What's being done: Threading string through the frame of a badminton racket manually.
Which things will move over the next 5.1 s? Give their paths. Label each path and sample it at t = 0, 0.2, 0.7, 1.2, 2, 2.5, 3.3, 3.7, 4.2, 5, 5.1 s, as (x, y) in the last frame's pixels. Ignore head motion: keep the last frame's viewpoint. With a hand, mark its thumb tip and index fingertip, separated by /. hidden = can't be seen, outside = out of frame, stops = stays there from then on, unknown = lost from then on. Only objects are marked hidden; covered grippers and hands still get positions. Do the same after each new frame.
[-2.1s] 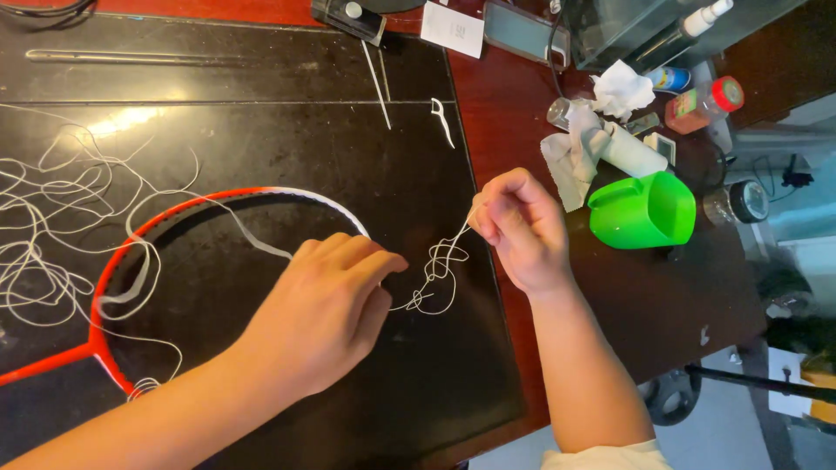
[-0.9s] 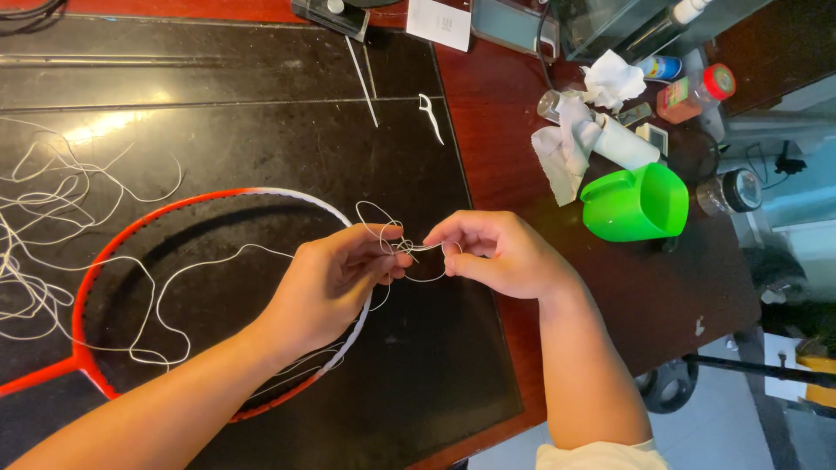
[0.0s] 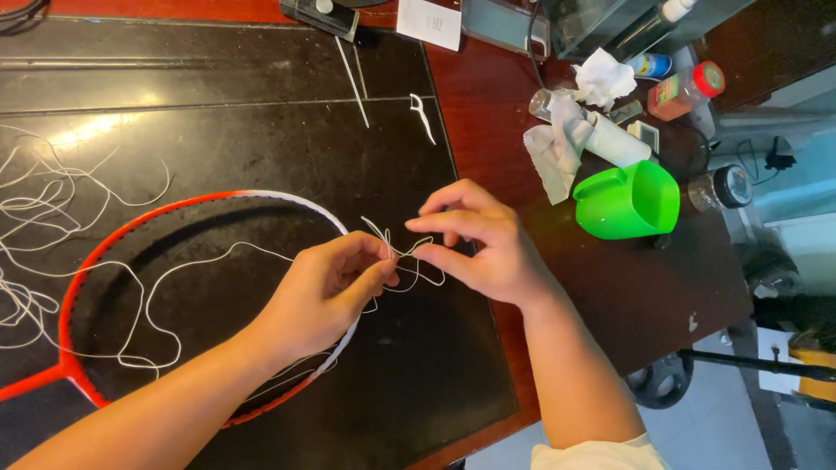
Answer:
white racket string: (400, 255) (398, 261) (422, 249) (414, 254) (403, 248) (405, 261) (402, 266) (404, 276) (409, 295) (398, 308) (399, 308)
left hand: (389, 267)/(394, 267) (390, 269)/(398, 271) (392, 275)/(393, 279) (390, 274)/(392, 274) (390, 273)/(400, 268) (388, 275)/(402, 269) (390, 285)/(393, 271) (383, 278)/(391, 261) (391, 291)/(375, 286) (389, 278)/(391, 260) (389, 275)/(385, 265)
right hand: (420, 254)/(414, 226) (404, 255)/(396, 243) (540, 148)/(536, 148) (439, 260)/(434, 254) (559, 145)/(577, 123) (417, 266)/(416, 252) (408, 271)/(412, 266) (406, 266)/(406, 259) (404, 277)/(410, 271) stops

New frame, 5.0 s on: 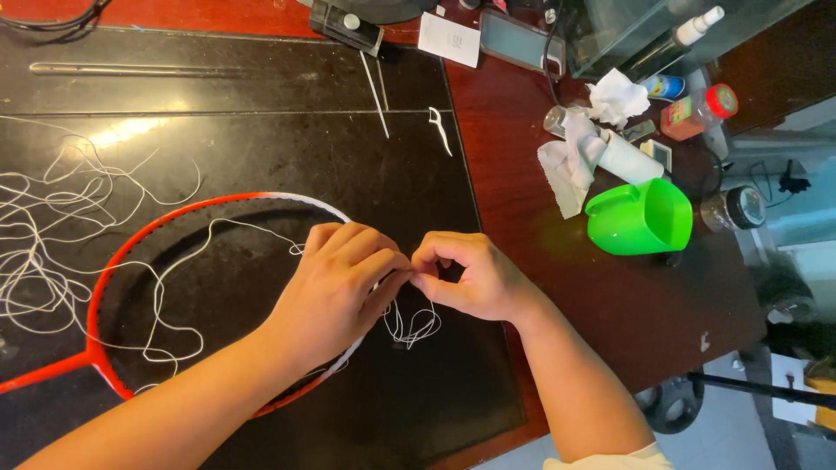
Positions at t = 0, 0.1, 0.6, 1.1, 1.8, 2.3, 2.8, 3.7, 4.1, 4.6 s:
white racket string: (410, 313) (411, 313) (407, 302) (417, 292) (410, 283) (410, 264) (416, 286) (416, 279) (414, 282) (434, 264)
left hand: (402, 283)/(404, 265) (402, 280)/(399, 270) (402, 270)/(396, 260) (413, 286)/(409, 279) (410, 286)/(403, 278) (406, 289)/(402, 280) (408, 288)/(406, 275) (412, 288)/(404, 281) stops
right hand: (418, 280)/(424, 274) (419, 278)/(425, 273) (409, 274)/(415, 267) (433, 252)/(435, 270) (419, 276)/(424, 274) (416, 285)/(419, 267) (456, 245)/(434, 229) (439, 260)/(438, 214) (420, 271)/(420, 271) (529, 183)/(518, 187)

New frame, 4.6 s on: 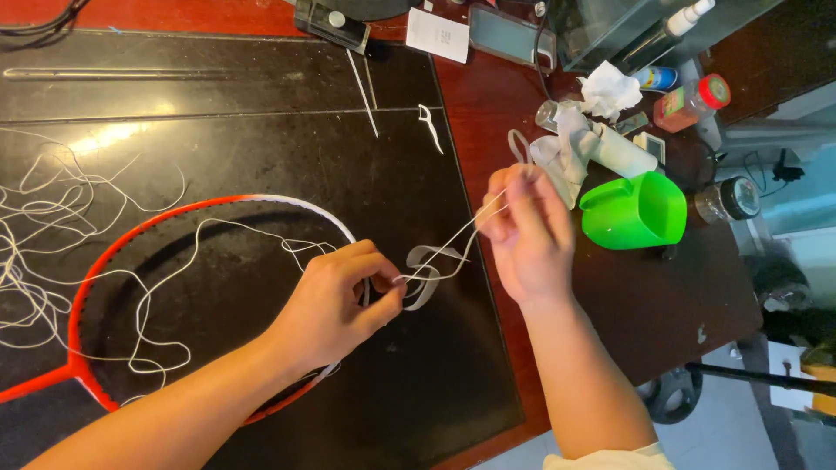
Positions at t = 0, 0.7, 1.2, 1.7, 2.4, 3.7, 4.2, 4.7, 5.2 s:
white racket string: (426, 264) (417, 291) (418, 272) (410, 279) (411, 247) (40, 218) (26, 261) (23, 247) outside
left hand: (400, 294)/(397, 285) (406, 291)/(398, 284) (402, 291)/(400, 285) (407, 293)/(400, 286) (385, 275)/(401, 248) outside (320, 321)/(326, 302) outside outside
right hand: (520, 181)/(509, 185) (421, 270)/(424, 268) (617, 156)/(610, 152) (433, 291)/(423, 256) (454, 224)/(464, 179) (362, 333)/(355, 304) (372, 324)/(360, 303) (371, 341)/(364, 315) (294, 365)/(283, 346)

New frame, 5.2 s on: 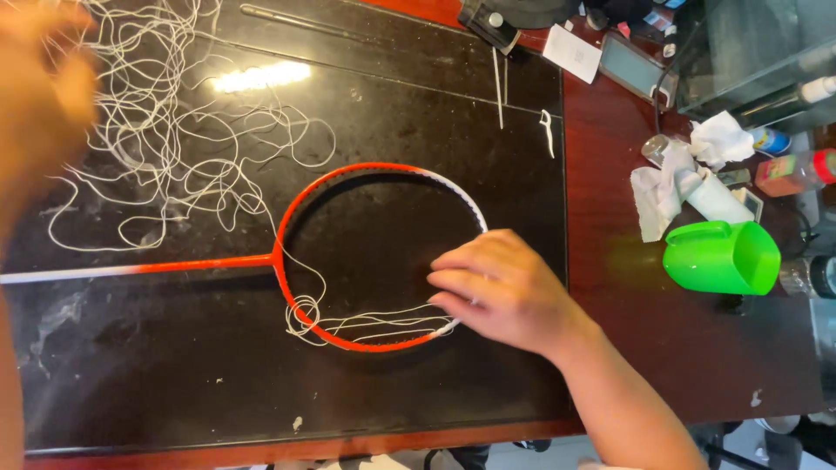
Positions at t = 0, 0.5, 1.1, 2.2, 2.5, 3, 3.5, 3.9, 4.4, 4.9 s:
white racket string: (176, 137) (225, 150) (231, 150) (226, 154) (229, 153) (229, 156) (230, 156) (231, 149) (239, 142) (237, 136)
orange and white badminton racket: (379, 257) (379, 257) (379, 257) (379, 257) (379, 257) (379, 257) (379, 257) (412, 260) stops
left hand: (110, 87)/(92, 72) (329, 313)/(309, 301) (288, 321)/(287, 331) (198, 344)/(188, 326) (313, 308)/(299, 291) (330, 332)/(322, 323) (315, 346)/(304, 339) (322, 339)/(322, 329) (324, 330)/(318, 321) (325, 333)/(313, 321)
right hand: (438, 297)/(440, 277) (354, 306)/(350, 294) (360, 303)/(349, 295) (357, 306)/(351, 298) (357, 306)/(344, 294) (356, 311)/(342, 300) (364, 316)/(362, 307) (355, 312)/(346, 301) (350, 324)/(319, 304) (344, 345)/(316, 305)

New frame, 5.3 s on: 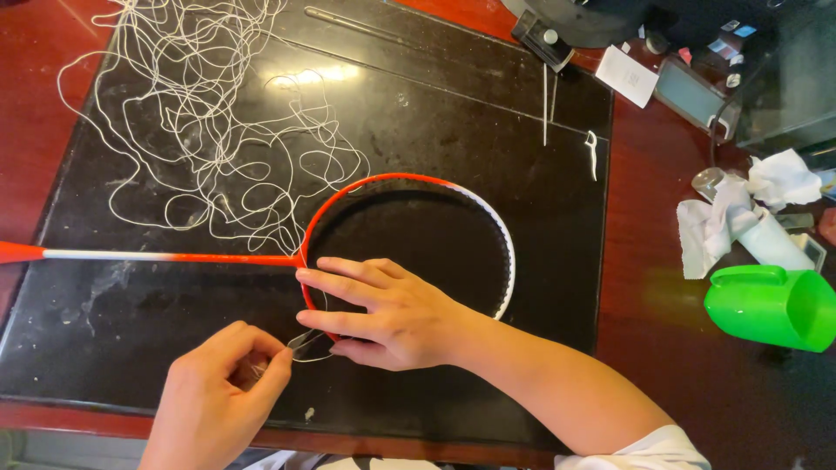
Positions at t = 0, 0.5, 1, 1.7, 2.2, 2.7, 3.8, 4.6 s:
white racket string: (229, 144) (232, 148) (229, 156) (231, 153) (238, 157) (232, 164) stops
left hand: (288, 350)/(276, 354) (308, 344)/(297, 329) (310, 343)/(303, 334) (316, 339)/(308, 324) (154, 404)/(145, 408) (313, 337)/(305, 329) (228, 401)/(219, 378) (268, 360)/(250, 357)
right hand: (340, 352)/(303, 319) (340, 352)/(301, 314) (342, 350)/(298, 299) (342, 349)/(297, 296) (342, 347)/(299, 294) (335, 346)/(313, 260) (352, 295)/(361, 290) (341, 304)/(331, 268)

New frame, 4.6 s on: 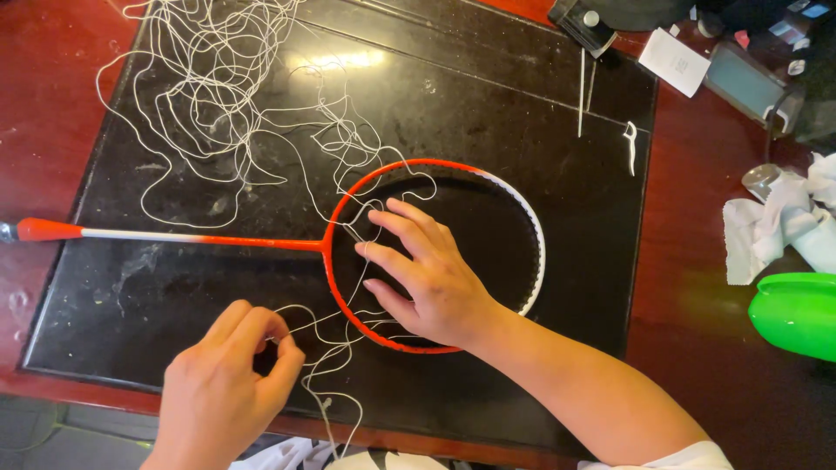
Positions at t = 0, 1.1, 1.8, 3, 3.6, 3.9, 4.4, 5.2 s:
orange and white badminton racket: (432, 256) (432, 255) (428, 260) (418, 270) (427, 261) stops
left hand: (297, 337)/(280, 332) (320, 340)/(322, 321) (278, 369)/(276, 360) (285, 328)/(290, 335) (269, 324)/(271, 333) (269, 348)/(266, 351) (237, 362)/(223, 364) (336, 344)/(333, 331)
right hand: (368, 286)/(359, 250) (373, 305)/(339, 292) (373, 326)/(332, 304) (334, 292)/(322, 276) (403, 194)/(406, 190) (429, 167)/(437, 162) (380, 215)/(387, 207) (367, 239)/(373, 219)

